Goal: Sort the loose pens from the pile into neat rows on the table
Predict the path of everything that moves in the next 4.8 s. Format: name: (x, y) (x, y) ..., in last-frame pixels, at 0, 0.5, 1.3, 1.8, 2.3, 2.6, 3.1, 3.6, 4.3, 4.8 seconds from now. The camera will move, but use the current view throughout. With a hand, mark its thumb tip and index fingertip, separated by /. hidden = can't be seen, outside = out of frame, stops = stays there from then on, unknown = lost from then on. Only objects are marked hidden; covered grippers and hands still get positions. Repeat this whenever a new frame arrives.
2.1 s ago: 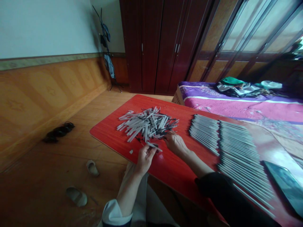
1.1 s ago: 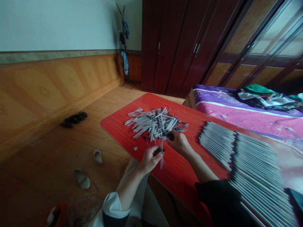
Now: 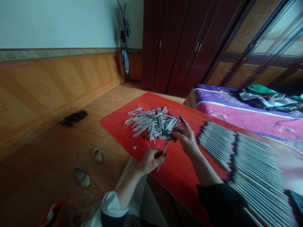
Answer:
translucent gray pen: (163, 156) (163, 156) (162, 156) (160, 161) (159, 166) (159, 165) (163, 156) (164, 156) (168, 154) (168, 153)
right hand: (173, 132)/(179, 117) (174, 132)/(180, 117) (165, 136)/(164, 139) (145, 134)/(144, 135) (144, 135)/(142, 134) (146, 132)/(145, 131) (180, 141)/(180, 142) (177, 144)/(175, 143) stops

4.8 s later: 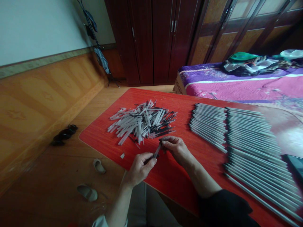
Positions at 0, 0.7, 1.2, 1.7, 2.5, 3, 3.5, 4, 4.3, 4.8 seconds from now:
translucent gray pen: (155, 155) (155, 156) (154, 156) (154, 156) (155, 156) (157, 151) stops
left hand: (156, 158)/(153, 166) (156, 158)/(152, 167) (155, 161)/(152, 168) (156, 160)/(154, 166) (157, 160)/(157, 163) (158, 157)/(160, 157) (159, 156)/(161, 154) (159, 156)/(160, 153) (159, 155)/(160, 155) (159, 156)/(160, 156)

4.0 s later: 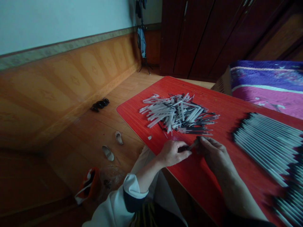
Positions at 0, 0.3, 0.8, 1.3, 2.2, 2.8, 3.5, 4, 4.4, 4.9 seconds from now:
translucent gray pen: (190, 148) (191, 147) (192, 147) (191, 147) (189, 146) (184, 147) (187, 147) (186, 150) (187, 150) (177, 135)
left hand: (191, 153)/(192, 151) (192, 153)/(191, 153) (192, 153)/(192, 154) (191, 153)/(190, 155) (190, 153)/(188, 154) (187, 152)/(186, 153) (190, 152)/(187, 155) (192, 152)/(188, 155) (192, 150)/(188, 153) (176, 135)/(174, 132)
right hand: (201, 138)/(198, 139) (201, 138)/(198, 140) (202, 138)/(199, 138) (200, 137)/(198, 142) (190, 127)/(189, 125) (166, 121)/(167, 118) (180, 112)/(180, 114) (202, 144)/(202, 142) (206, 142)/(204, 143) (199, 146)/(195, 145)

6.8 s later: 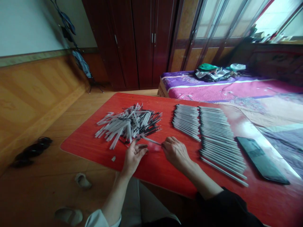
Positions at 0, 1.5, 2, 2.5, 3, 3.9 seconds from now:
left hand: (146, 148)/(142, 140) (142, 146)/(142, 142) (142, 145)/(143, 141) (142, 146)/(143, 141) (142, 145)/(143, 141) (148, 134)/(150, 133)
right hand: (163, 146)/(164, 149) (171, 136)/(171, 136) (148, 122)/(142, 119) (146, 124)/(144, 125) (150, 131)/(150, 133) (159, 145)/(157, 146)

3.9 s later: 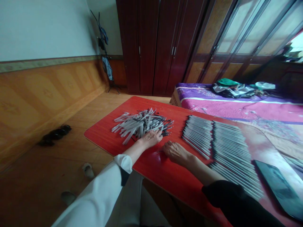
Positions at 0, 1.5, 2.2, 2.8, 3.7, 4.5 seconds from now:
translucent gray pen barrel: hidden (152, 148) (148, 149) (151, 150) (139, 145) (137, 146)
thin black ink refill: hidden (167, 126) (164, 131) (156, 141) hidden hidden
left hand: (159, 138)/(161, 138) (154, 151)/(156, 147) (151, 150)/(153, 145) (154, 151)/(156, 148) (139, 143)/(140, 142) (134, 141)/(135, 141)
right hand: (168, 151)/(166, 151) (164, 130)/(166, 129) (166, 135)/(165, 138) (159, 137)/(161, 141) (153, 137)/(151, 137) (147, 139)/(149, 141)

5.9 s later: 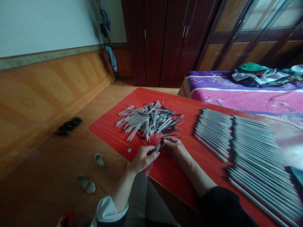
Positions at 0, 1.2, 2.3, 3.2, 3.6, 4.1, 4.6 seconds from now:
right hand: (164, 140)/(162, 140) (162, 144)/(161, 144) (159, 142)/(161, 147) (161, 141)/(159, 143) (159, 141)/(161, 146) (161, 140)/(159, 142) (160, 142)/(159, 144)

